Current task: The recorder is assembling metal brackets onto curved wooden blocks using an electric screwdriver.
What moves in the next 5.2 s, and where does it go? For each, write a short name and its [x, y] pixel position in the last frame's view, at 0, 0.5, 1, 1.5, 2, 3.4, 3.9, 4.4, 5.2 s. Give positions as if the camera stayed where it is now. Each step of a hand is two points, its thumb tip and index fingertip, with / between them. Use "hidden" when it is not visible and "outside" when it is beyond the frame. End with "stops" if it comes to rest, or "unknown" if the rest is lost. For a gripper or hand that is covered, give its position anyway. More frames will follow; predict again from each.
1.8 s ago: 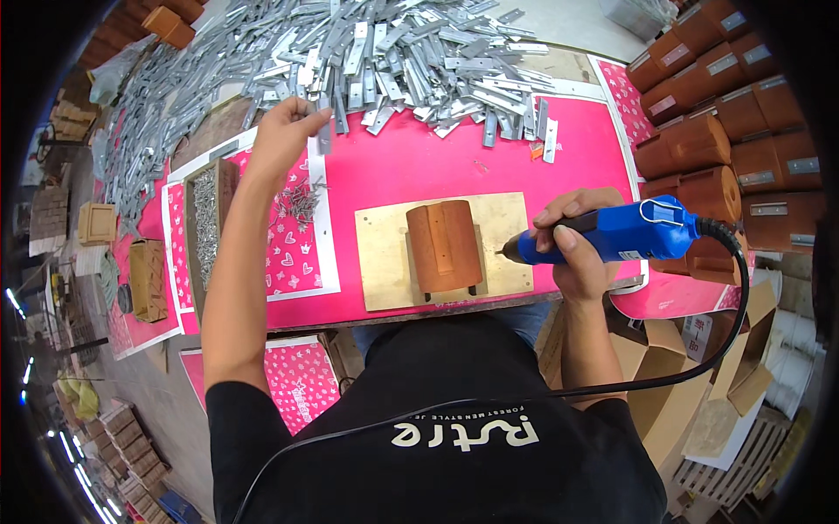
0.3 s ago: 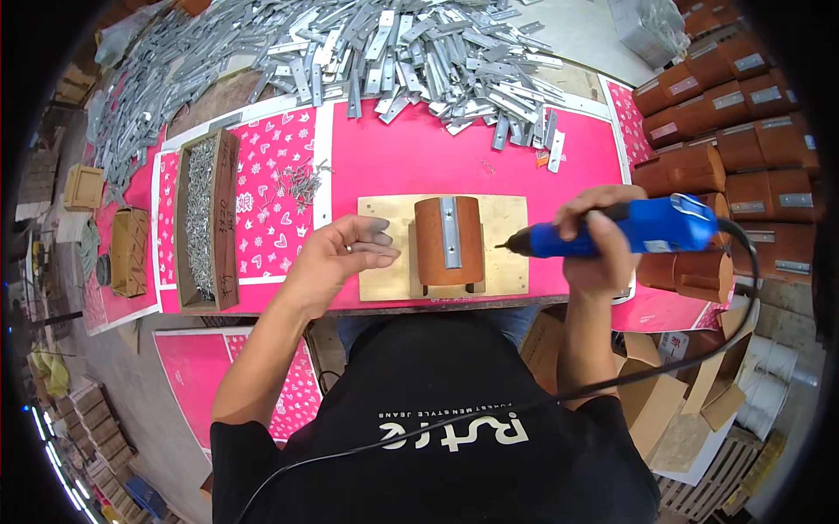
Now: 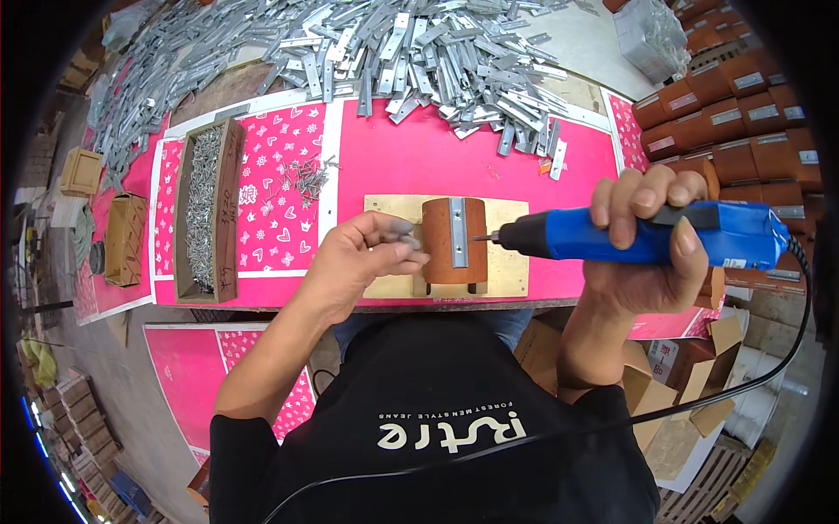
blue electric screwdriver: [642, 236] [614, 195] [613, 186] [590, 143] [581, 140] [590, 126] [607, 134] [628, 170] [512, 247]
left hand: [400, 240]/[407, 227] [442, 242]/[443, 195] [451, 236]/[459, 186] [462, 229]/[461, 171] [463, 221]/[458, 162] [454, 222]/[448, 189] [439, 216]/[438, 205] [407, 194]/[406, 184] [411, 271]/[412, 231]
right hand: [691, 236]/[688, 188] [656, 179]/[644, 123] [615, 183]/[597, 123] [503, 154]/[511, 97] [506, 147]/[515, 95] [514, 132]/[516, 82] [565, 120]/[563, 76] [611, 156]/[608, 124] [484, 260]/[495, 240]

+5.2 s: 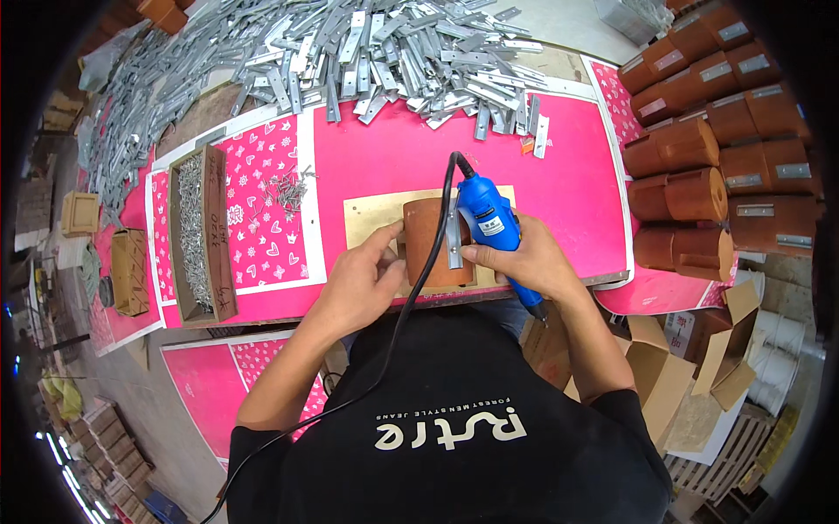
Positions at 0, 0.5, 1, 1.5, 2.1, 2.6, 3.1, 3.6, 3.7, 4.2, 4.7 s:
blue electric screwdriver: [498, 236] [658, 241] [648, 216] [647, 212] [656, 209] [639, 193] [632, 194] [619, 187] [609, 181] [643, 239] [646, 241]
left hand: [397, 271]/[395, 231] [435, 240]/[437, 229] [447, 238]/[445, 229] [449, 237]/[445, 230] [459, 235]/[454, 223] [460, 231]/[457, 212] [458, 230]/[456, 212] [457, 230]/[456, 200] [456, 229]/[452, 196] [308, 182]/[314, 170] [360, 201]/[358, 197]
right hand: [469, 253]/[481, 230] [718, 249]/[713, 182] [706, 216]/[690, 153] [702, 211]/[682, 148] [669, 218]/[659, 142] [619, 192]/[613, 127] [599, 186]/[594, 131] [546, 192]/[548, 133] [539, 209]/[539, 141] [668, 264]/[678, 202] [681, 260]/[683, 201]

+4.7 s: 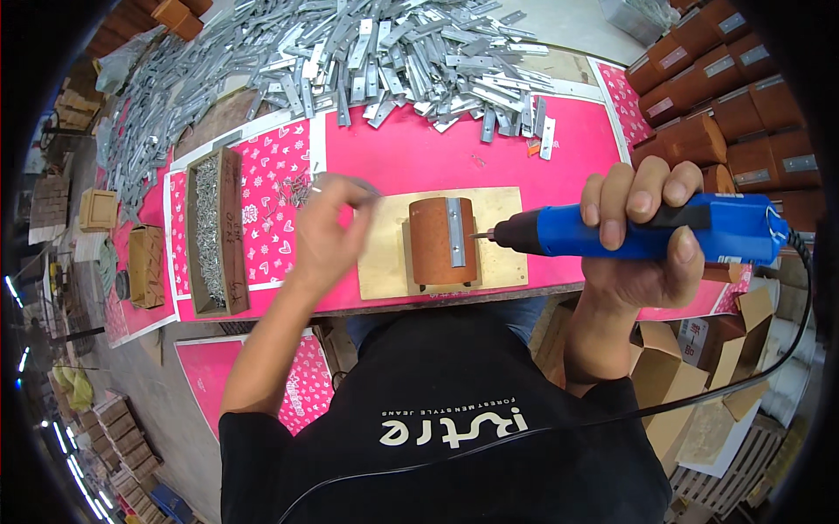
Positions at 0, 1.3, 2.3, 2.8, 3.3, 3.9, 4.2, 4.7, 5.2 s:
blue electric screwdriver: [642, 232] [641, 238] [615, 246] [644, 250] [621, 228] [593, 228] [612, 222] [609, 226] [606, 229]
flat metal bracket: hidden hidden hidden hidden hidden hidden [356, 97] [433, 185] [441, 231]
small screw: hidden [465, 252] [446, 241] [462, 250] hidden hidden hidden hidden hidden
left hand: [368, 201]/[367, 196] [466, 262]/[473, 228] [463, 264]/[462, 218] [432, 282]/[419, 189] [437, 279]/[433, 189] [382, 117]/[367, 109] [341, 98]/[337, 100] [443, 159]/[432, 161] [387, 190]/[377, 164]
right hand: [679, 251]/[678, 189] [652, 249]/[644, 191] [549, 259]/[563, 201] [664, 319]/[661, 246] [593, 243]/[602, 203] [520, 232]/[548, 202] [553, 219]/[574, 191] [549, 222]/[574, 194] [564, 225]/[585, 193]

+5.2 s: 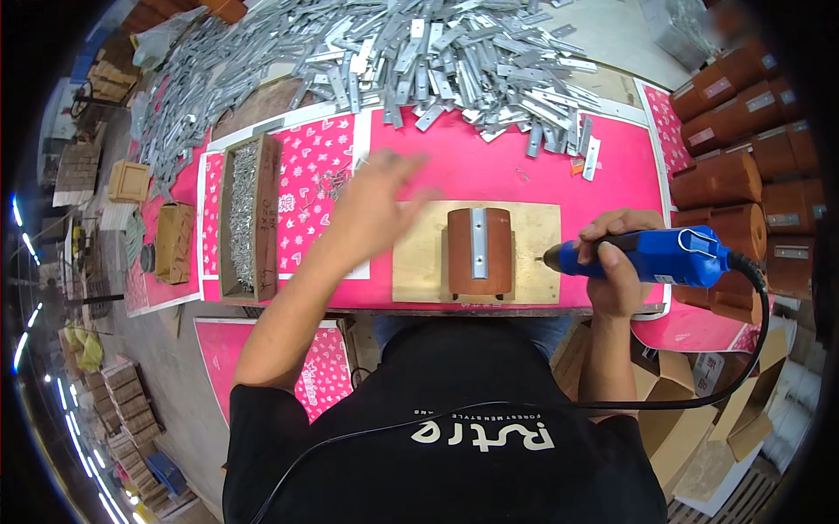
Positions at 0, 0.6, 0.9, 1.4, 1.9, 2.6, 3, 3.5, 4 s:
blue electric screwdriver: [638, 257] [637, 248] [658, 256] [637, 212] [604, 190] [539, 157] [518, 163] [494, 155] [578, 235]
small screw: hidden hidden hidden [482, 232] [483, 232] [462, 227] [464, 227] stops
left hand: [424, 196]/[417, 169] [359, 161]/[352, 156] [364, 185]/[359, 180] [463, 238]/[464, 204] [466, 237]/[462, 187] [486, 247]/[465, 180] [485, 250]/[467, 193] [482, 252]/[467, 196] [368, 159]/[359, 143]
right hand: [598, 249]/[621, 219] [592, 238]/[617, 209] [665, 247]/[666, 216] [697, 203]/[672, 141] [633, 172]/[608, 111] [450, 187]/[460, 126] [409, 204]/[429, 150] [404, 204]/[424, 159] [581, 289]/[583, 190]

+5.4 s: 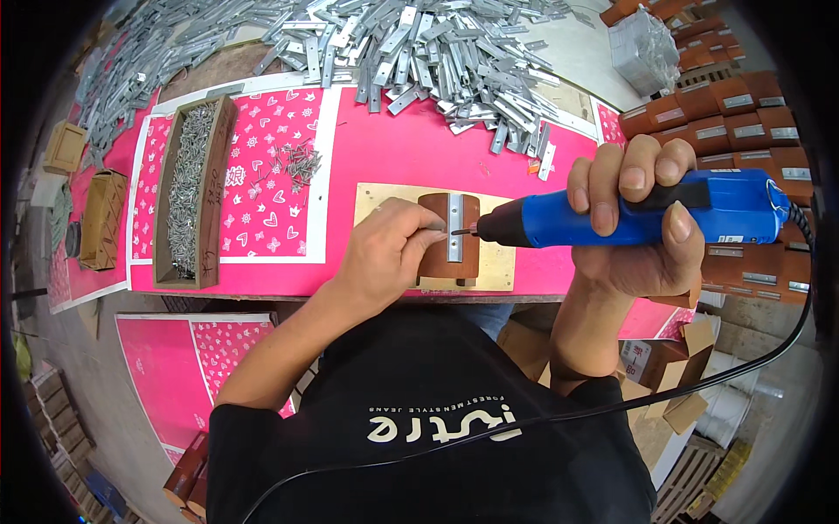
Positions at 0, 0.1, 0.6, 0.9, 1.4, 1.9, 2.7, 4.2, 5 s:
blue electric screwdriver: [636, 214] [638, 216] [640, 220] [637, 217] [621, 223] [600, 214] [582, 207] [659, 220] [612, 200]
curved brown wooden block: [448, 236] [448, 236] [448, 236] [448, 236] [450, 237] [452, 237] [446, 236] [225, 374] hidden
flat metal bracket: [455, 228] [455, 228] [455, 228] [455, 228] [456, 228] [457, 228] [455, 226] [237, 366] hidden
left hand: [434, 230]/[433, 224] [439, 237]/[438, 229] [443, 240]/[445, 233] [441, 243]/[443, 236] [462, 266]/[455, 240] [464, 265]/[455, 240] [462, 263]/[425, 194] [247, 385]/[208, 389] [211, 405]/[200, 412]
right hand: [677, 224]/[672, 165] [682, 225]/[676, 166] [691, 227]/[689, 172] [684, 222]/[680, 167] [558, 242]/[573, 175] [482, 243]/[516, 178] [467, 255]/[485, 190] [732, 222]/[711, 173] [623, 152]/[606, 124]

